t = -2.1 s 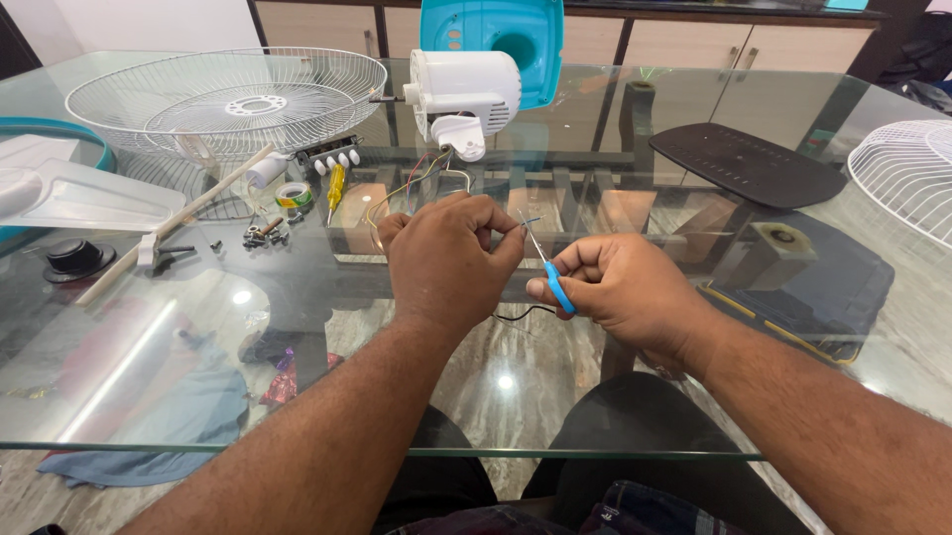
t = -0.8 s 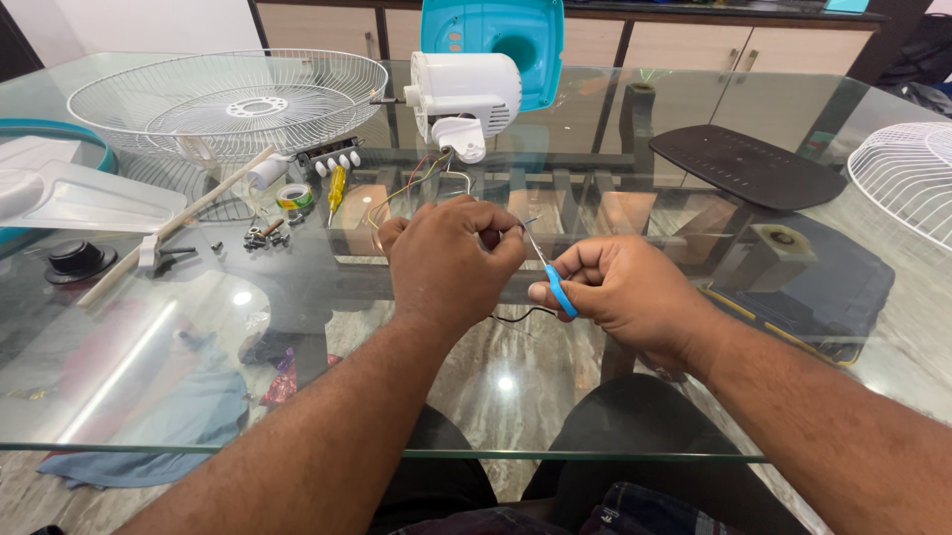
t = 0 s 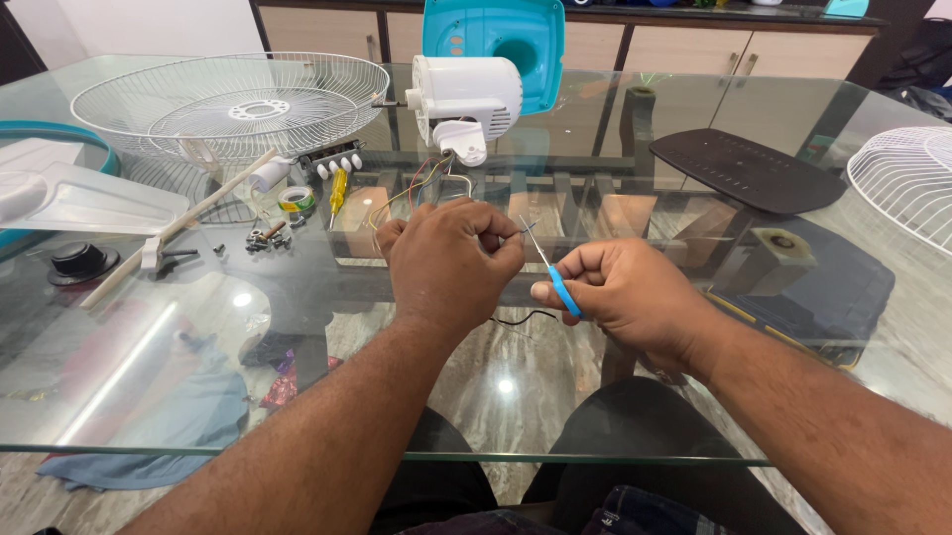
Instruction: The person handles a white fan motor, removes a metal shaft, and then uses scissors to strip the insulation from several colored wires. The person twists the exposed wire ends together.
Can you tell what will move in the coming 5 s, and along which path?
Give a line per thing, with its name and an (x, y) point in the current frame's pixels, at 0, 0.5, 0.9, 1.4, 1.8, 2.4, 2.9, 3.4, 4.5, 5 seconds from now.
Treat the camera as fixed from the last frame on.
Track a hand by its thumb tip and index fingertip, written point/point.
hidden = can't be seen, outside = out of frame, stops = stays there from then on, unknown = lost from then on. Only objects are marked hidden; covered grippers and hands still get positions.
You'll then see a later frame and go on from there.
blue-handled scissors: (555, 278) (555, 276) (558, 275) (621, 233) (601, 261) (615, 271) (620, 244) (639, 247) stops
blue motor wire: (525, 227) (522, 228) (521, 228) (521, 219) (515, 241) (507, 272) (507, 272) (516, 263) (506, 263) (491, 216)
yellow motor wire: (381, 208) (381, 208) (381, 208) (381, 208) (381, 208) (381, 208) (381, 208) (381, 208) (377, 232) (445, 228)
left hand: (516, 245)/(511, 249) (515, 245)/(508, 250) (512, 244)/(509, 246) (519, 229)/(517, 230) (453, 164)/(474, 166) (462, 292)/(452, 277) (471, 317)/(480, 281) (466, 311)/(476, 289) (452, 318)/(449, 298) (554, 266)/(545, 263)
right hand: (537, 293)/(548, 296) (539, 291)/(546, 291) (537, 283)/(544, 280) (614, 210)/(597, 225) (597, 276)/(608, 261) (624, 286)/(610, 267) (603, 261)/(581, 242) (548, 305)/(552, 306) (544, 313)/(555, 307) (547, 322)/(555, 311)

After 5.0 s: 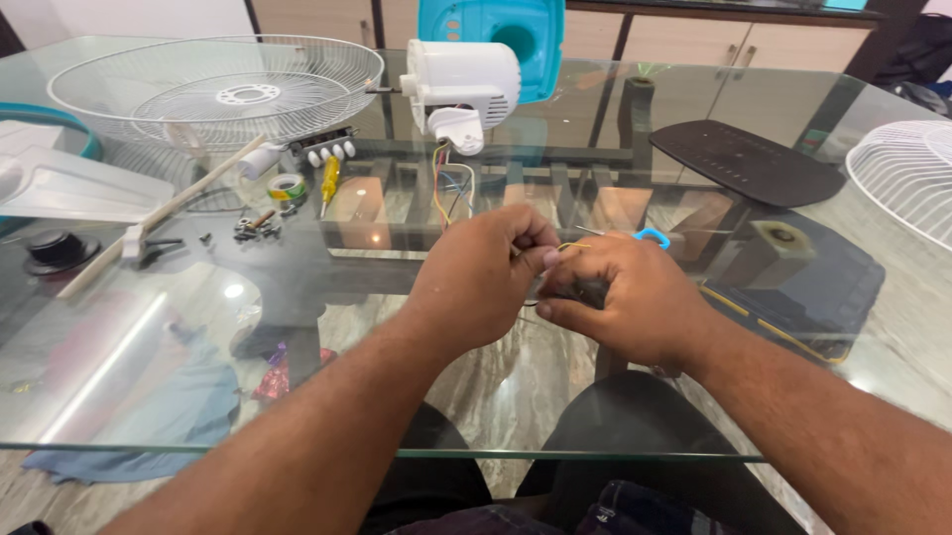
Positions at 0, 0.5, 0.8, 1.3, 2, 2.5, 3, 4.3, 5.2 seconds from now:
blue-handled scissors: (643, 235) (643, 235) (643, 235) (622, 236) (634, 242) (585, 255) (563, 277) (556, 283) (567, 290)
yellow motor wire: (440, 213) (434, 214) (450, 202) (411, 216) (411, 218) (410, 209) (417, 205) (410, 208) (421, 203)
left hand: (552, 253)/(543, 251) (543, 260)/(541, 254) (543, 274)/(543, 280) (515, 255)/(519, 251) (521, 247)/(517, 253) (518, 234)/(512, 231) (515, 230)/(506, 225) (520, 235)/(519, 239) (521, 245)/(517, 248)
right hand: (545, 312)/(552, 300) (572, 258)/(570, 262) (568, 264)/(570, 267) (634, 237)/(632, 221) (640, 256)/(631, 224) (578, 259)/(566, 245) (556, 279)/(555, 303) (544, 303)/(559, 321) (549, 306)/(562, 322)

